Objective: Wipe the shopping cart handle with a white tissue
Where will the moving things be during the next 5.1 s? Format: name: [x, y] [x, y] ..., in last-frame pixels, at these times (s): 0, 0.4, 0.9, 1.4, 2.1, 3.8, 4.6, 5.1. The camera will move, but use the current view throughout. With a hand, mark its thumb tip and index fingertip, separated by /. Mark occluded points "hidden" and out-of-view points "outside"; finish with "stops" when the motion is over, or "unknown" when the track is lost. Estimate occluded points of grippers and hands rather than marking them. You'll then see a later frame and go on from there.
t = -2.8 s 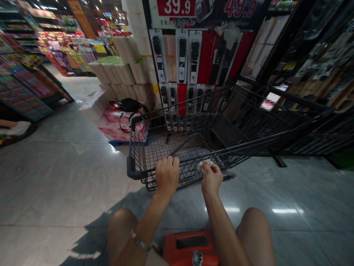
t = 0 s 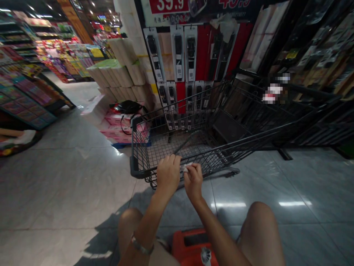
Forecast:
crumpled white tissue: [188, 168] [189, 175] [193, 175] [189, 176] [189, 173] hidden [181, 175] [186, 181]
left hand: [179, 164]/[180, 160] [180, 165]/[181, 156] [168, 186]/[168, 174] [170, 181]/[170, 172] [169, 181]/[169, 172] [169, 184]/[170, 173] [172, 181]/[171, 172] [172, 179]/[170, 173]
right hand: [187, 171]/[183, 168] [188, 178]/[186, 176] [195, 172]/[195, 173] [189, 173]/[193, 174] [188, 169]/[191, 170] unknown

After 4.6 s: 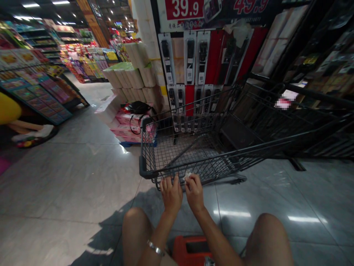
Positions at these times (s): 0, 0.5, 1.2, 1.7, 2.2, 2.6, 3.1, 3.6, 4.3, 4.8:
crumpled white tissue: [188, 178] [192, 185] [188, 187] [178, 186] [180, 181] [179, 182] [177, 187] [182, 190] [184, 184] [186, 188]
left hand: [178, 183]/[177, 174] [178, 181]/[176, 175] [172, 191]/[170, 178] [169, 185]/[170, 175] [169, 185]/[171, 175] [169, 185]/[171, 176] [170, 187]/[172, 176] [169, 188]/[172, 176] [174, 188]/[171, 176] [176, 186]/[170, 176]
right hand: [187, 184]/[182, 180] [192, 180]/[194, 180] [187, 184]/[190, 181] [176, 183]/[181, 182] [180, 181]/[185, 180] [177, 179]/[183, 180] [176, 184]/[182, 186] [183, 181]/[182, 184] [183, 184]/[185, 181] [185, 185]/[186, 185]

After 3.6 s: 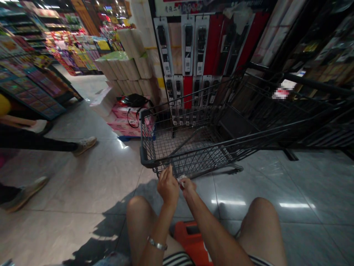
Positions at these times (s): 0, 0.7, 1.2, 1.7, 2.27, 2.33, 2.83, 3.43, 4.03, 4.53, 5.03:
crumpled white tissue: [181, 180] [183, 173] [185, 177] [183, 179] [188, 173] [189, 174] [189, 176] [187, 177] [190, 175] [195, 177] [190, 175]
left hand: [169, 176]/[171, 165] [174, 176]/[171, 165] [175, 175]/[169, 165] [175, 178]/[169, 166] [181, 182]/[178, 170] [179, 181]/[176, 169] [177, 171]/[178, 170] stops
right hand: [182, 171]/[181, 174] [182, 173]/[184, 170] [184, 174]/[185, 174] [184, 168]/[182, 167] [186, 172]/[189, 169] [187, 174]/[190, 171] [192, 170]/[190, 170] [189, 165]/[186, 165] [188, 173]/[192, 172] [195, 177]/[196, 174] [189, 173]/[191, 172]

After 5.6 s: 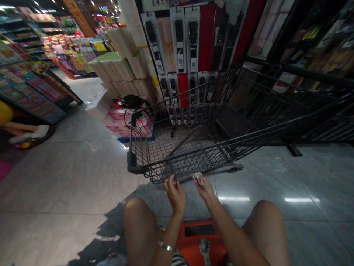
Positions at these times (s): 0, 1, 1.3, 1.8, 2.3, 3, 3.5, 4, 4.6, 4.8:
crumpled white tissue: [198, 177] [193, 174] [192, 174] [200, 175] [197, 173] [198, 172] [205, 173] [198, 173] [203, 174] [205, 175]
left hand: [176, 183]/[172, 175] [177, 174]/[179, 173] [177, 173]/[179, 174] [177, 173]/[179, 175] [178, 174]/[179, 176] [178, 172]/[179, 174] [177, 173]/[178, 173] [177, 173]/[178, 173] [180, 179]/[176, 170] [183, 176]/[179, 169]
right hand: [197, 175]/[198, 175] [191, 173]/[192, 173] [191, 172]/[192, 173] [201, 177]/[203, 177] [195, 172]/[199, 172] [201, 164]/[200, 164] [205, 173]/[207, 172] [201, 167]/[199, 168] unknown

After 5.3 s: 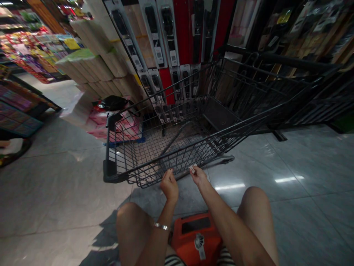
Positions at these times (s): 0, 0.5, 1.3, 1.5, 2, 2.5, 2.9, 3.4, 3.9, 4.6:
crumpled white tissue: [192, 168] [200, 171] [199, 166] [198, 165] [195, 162] [181, 165] [181, 164] [181, 164] [188, 159] [176, 177]
left hand: [171, 171]/[173, 169] [171, 171]/[174, 170] [172, 172]/[174, 169] [171, 173]/[173, 169] [165, 184]/[168, 175] [143, 183]/[141, 177] [141, 184]/[141, 178] [143, 186]/[143, 180] [150, 186]/[150, 179] [150, 188]/[151, 179]
right hand: [195, 162]/[194, 163] [200, 166]/[200, 166] unknown

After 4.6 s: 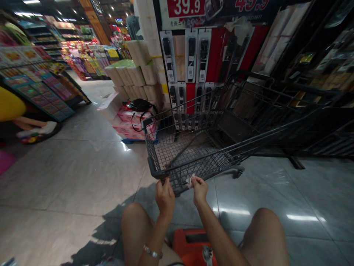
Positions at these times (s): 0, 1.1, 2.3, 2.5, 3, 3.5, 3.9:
crumpled white tissue: [192, 180] [192, 190] [184, 193] [183, 196] [181, 195] [182, 195] [179, 193]
left hand: [168, 184]/[169, 177] [169, 191]/[171, 181] [169, 191]/[171, 191] [169, 192]/[172, 192] [169, 192]/[173, 193] [170, 196]/[172, 191] [169, 196]/[172, 191]
right hand: [192, 175]/[192, 178] [192, 184]/[195, 190] [185, 194]/[188, 193] [183, 196]/[185, 195] [180, 190]/[183, 190] [183, 194]/[185, 193] [180, 191]/[182, 190]

